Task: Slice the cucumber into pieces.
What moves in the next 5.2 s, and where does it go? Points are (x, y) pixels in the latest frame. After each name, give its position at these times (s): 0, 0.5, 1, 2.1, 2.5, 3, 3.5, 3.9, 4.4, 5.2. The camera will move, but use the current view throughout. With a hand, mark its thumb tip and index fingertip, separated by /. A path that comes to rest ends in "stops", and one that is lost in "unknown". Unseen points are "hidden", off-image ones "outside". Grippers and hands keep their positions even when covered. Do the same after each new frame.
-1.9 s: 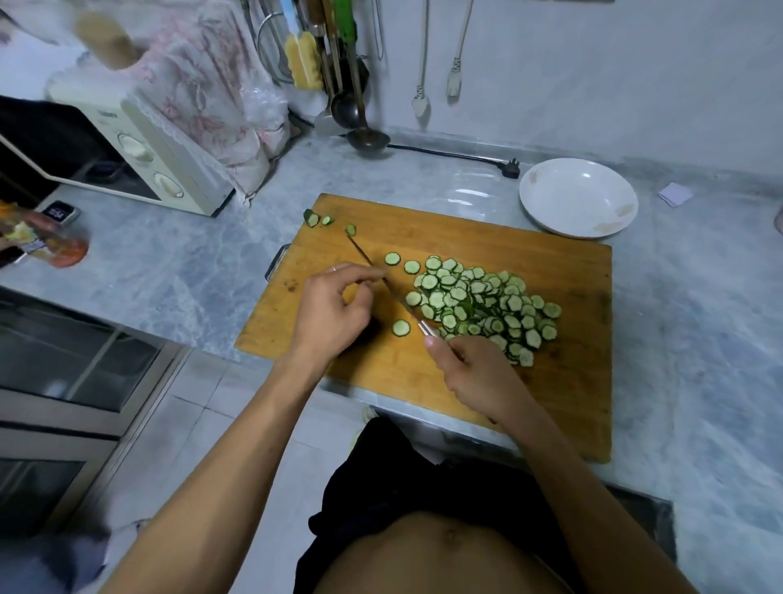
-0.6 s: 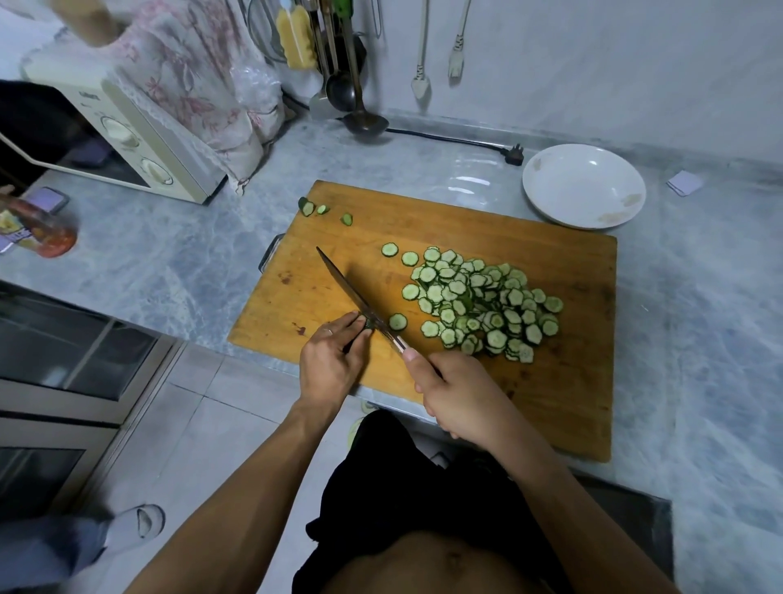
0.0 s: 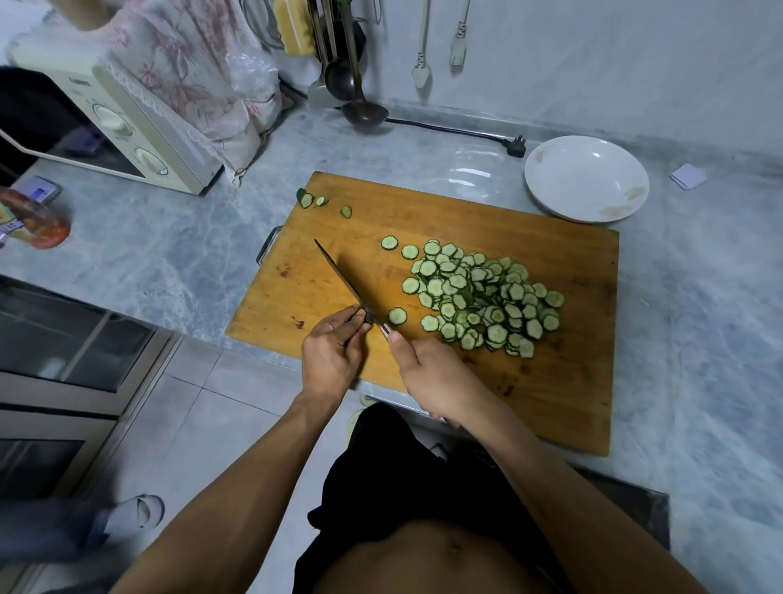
cleaver with striped blade: (360, 301) (393, 301) (367, 309) (355, 306) (362, 299) (411, 298) (387, 307) (377, 309) (377, 303) (366, 307)
dark green cucumber piece: (358, 322) (358, 325) (357, 325) (358, 326) (358, 326) (374, 323) (376, 324) (374, 323) (364, 321) (368, 320)
left hand: (359, 331)/(361, 316) (358, 331)/(361, 315) (358, 337)/(362, 320) (351, 340)/(361, 323) (353, 336)/(360, 318) (372, 330)/(375, 316) (376, 332)/(376, 320) (372, 330)/(376, 320) (366, 330)/(374, 318) (362, 331)/(381, 324)
right hand: (392, 326)/(411, 378) (418, 322)/(425, 372) (407, 343)/(418, 390) (387, 333)/(410, 381) (393, 330)/(407, 377) (436, 325)/(445, 376) (423, 341)/(438, 389) (407, 339)/(428, 390) (404, 341)/(410, 385) (391, 348)/(395, 401)

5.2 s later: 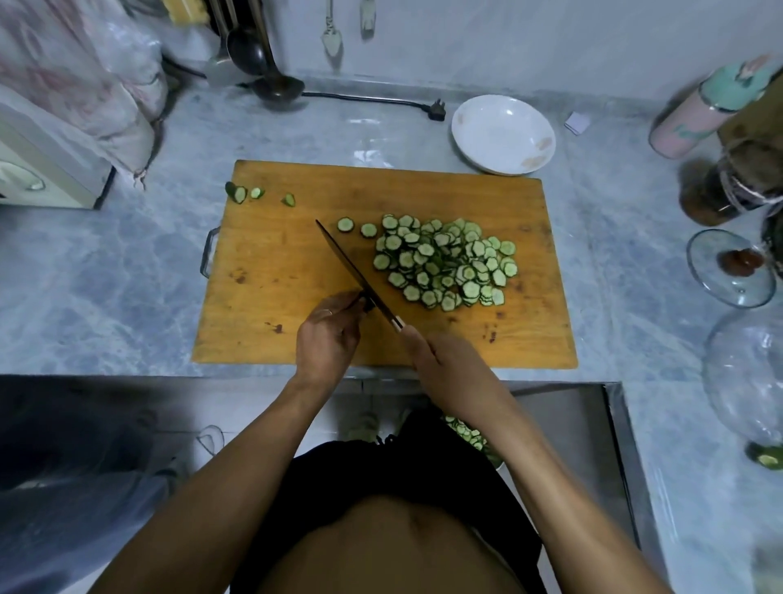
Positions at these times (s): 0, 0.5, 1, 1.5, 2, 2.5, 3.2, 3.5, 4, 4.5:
cleaver with striped blade: (371, 293) (369, 297) (362, 283) (369, 290) (368, 294) (362, 282) (400, 276) (433, 284) (443, 279) (446, 276)
left hand: (350, 318)/(365, 307) (350, 320)/(365, 302) (345, 326)/(366, 301) (345, 320)/(364, 304) (347, 317)/(361, 306) (347, 313)/(359, 302) (407, 284)/(399, 267) (434, 263)/(435, 251) (455, 244)/(454, 236) (441, 242)/(463, 247)
right hand: (405, 326)/(424, 373) (402, 332)/(414, 383) (391, 317)/(400, 364) (401, 322)/(416, 371) (400, 327)/(416, 376) (392, 315)/(403, 361) (428, 318)/(463, 324) (456, 322)/(493, 321) (468, 315)/(504, 313) (468, 305)/(501, 302)

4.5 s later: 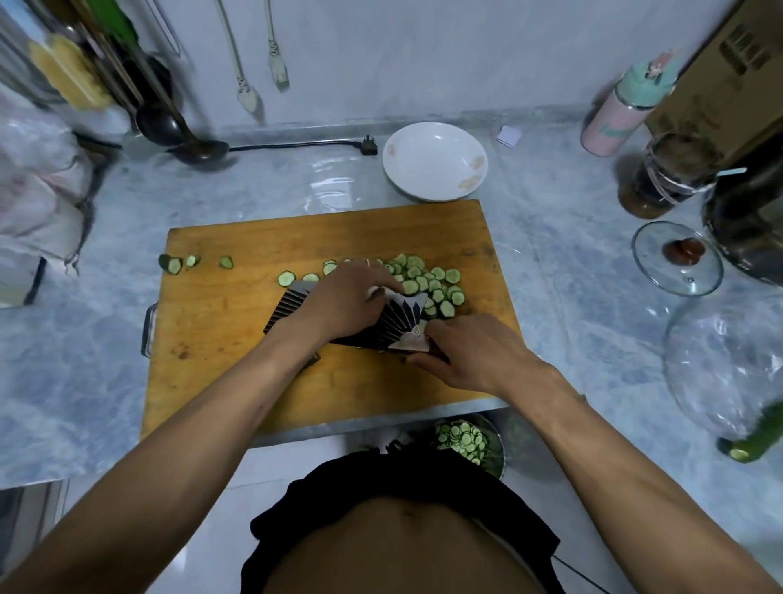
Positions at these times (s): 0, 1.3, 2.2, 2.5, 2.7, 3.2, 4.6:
cleaver with striped blade: (379, 328) (295, 331) (275, 362) (266, 357) (261, 349) (262, 367) (259, 371)
dark green cucumber piece: (311, 360) (287, 353) (282, 352) (283, 351) (281, 351) (282, 355) (273, 364)
left hand: (375, 290)/(399, 290) (283, 366)/(284, 351) (280, 367)/(288, 355) (279, 370)/(291, 357) (276, 372)/(290, 358) (276, 372)/(287, 357) (274, 367)/(283, 359)
right hand: (405, 355)/(439, 345) (335, 366)/(366, 399) (318, 388)/(347, 434) (305, 383)/(333, 425) (300, 382)/(320, 422) (307, 397)/(330, 434) (304, 398)/(334, 438)

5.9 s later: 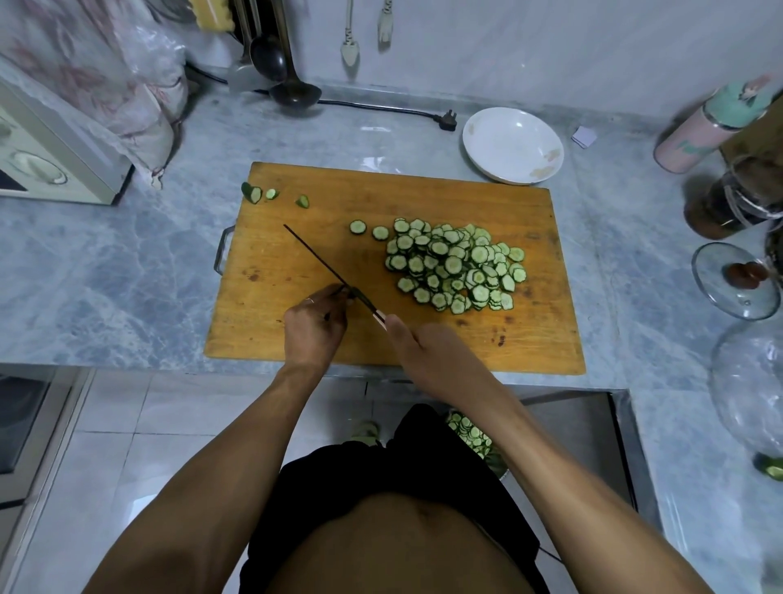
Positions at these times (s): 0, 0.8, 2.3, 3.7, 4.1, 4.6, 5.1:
cleaver with striped blade: (350, 288) (352, 275) (373, 272) (383, 261) (408, 282) (440, 282) (450, 287)
left hand: (338, 306)/(347, 295) (341, 305)/(347, 292) (337, 308)/(346, 294) (320, 290)/(328, 276) (440, 292)/(421, 253) (431, 266)/(440, 237) (447, 261)/(452, 246)
right hand: (387, 312)/(413, 366) (386, 298)/(411, 346) (399, 292)/(422, 343) (423, 300)/(458, 329) (438, 314)/(469, 315) (472, 310)/(496, 311) (482, 315)/(508, 313)

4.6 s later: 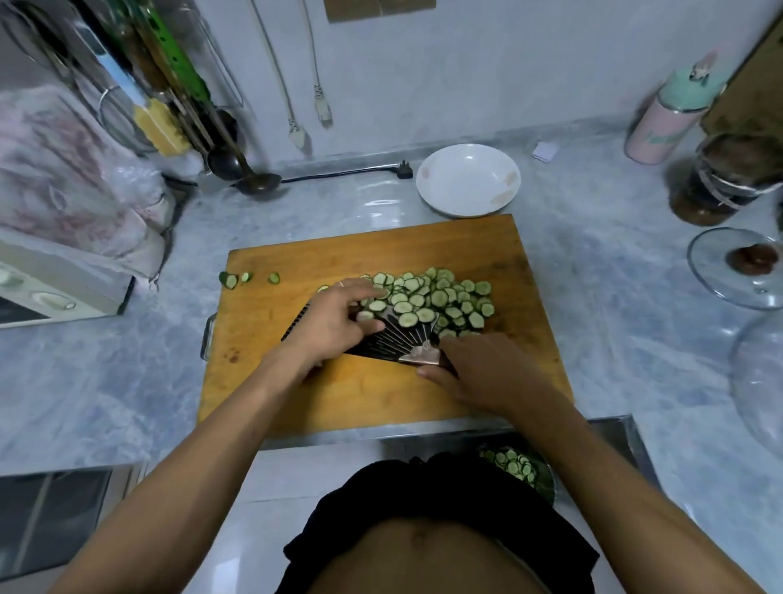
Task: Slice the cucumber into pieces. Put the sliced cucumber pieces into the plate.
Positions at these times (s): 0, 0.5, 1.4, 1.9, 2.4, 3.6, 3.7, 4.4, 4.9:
cleaver with striped blade: (383, 342) (394, 344) (396, 342) (400, 334) (398, 259) (416, 248) (428, 245) (484, 277) (502, 284)
left hand: (381, 323)/(386, 293) (396, 316)/(399, 300) (391, 323)/(399, 308) (336, 264)/(340, 256) (296, 246)/(304, 245) (337, 285)/(327, 273) (347, 288)/(340, 281) (388, 294)/(365, 279) (417, 309)/(396, 286)
right hand: (416, 366)/(448, 360) (430, 368)/(462, 358) (426, 364)/(459, 353) (431, 355)/(471, 363) (418, 256)/(434, 299) (433, 260)/(454, 305) (443, 261)/(470, 307) (497, 310)/(511, 354) (514, 317)/(510, 362)

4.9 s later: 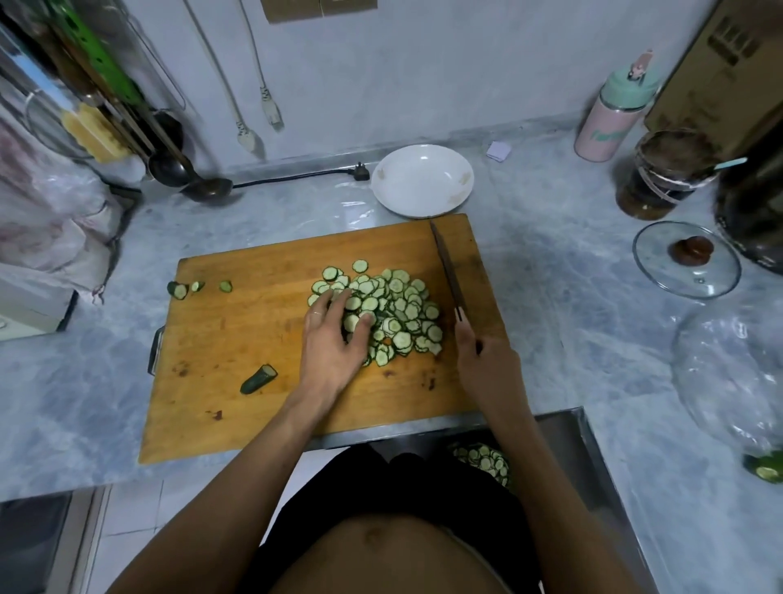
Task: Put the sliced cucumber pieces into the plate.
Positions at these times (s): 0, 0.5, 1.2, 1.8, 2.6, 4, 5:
cleaver with striped blade: (453, 284) (437, 275) (425, 264) (425, 264) (421, 266) (476, 304) (427, 293)
dark green cucumber piece: (258, 380) (258, 380) (269, 372) (200, 326) (194, 304) stops
left hand: (366, 313)/(347, 291) (342, 329)/(329, 311) (283, 367)/(285, 340) (205, 324)/(199, 305) (310, 329)/(312, 317) (394, 298)/(370, 283) (412, 285)/(393, 268)
right hand: (461, 318)/(461, 362) (452, 302)/(473, 321) (428, 294)/(436, 296) (287, 295)/(300, 300) (453, 314)/(459, 308) (504, 320)/(496, 342) (452, 310)/(455, 341)

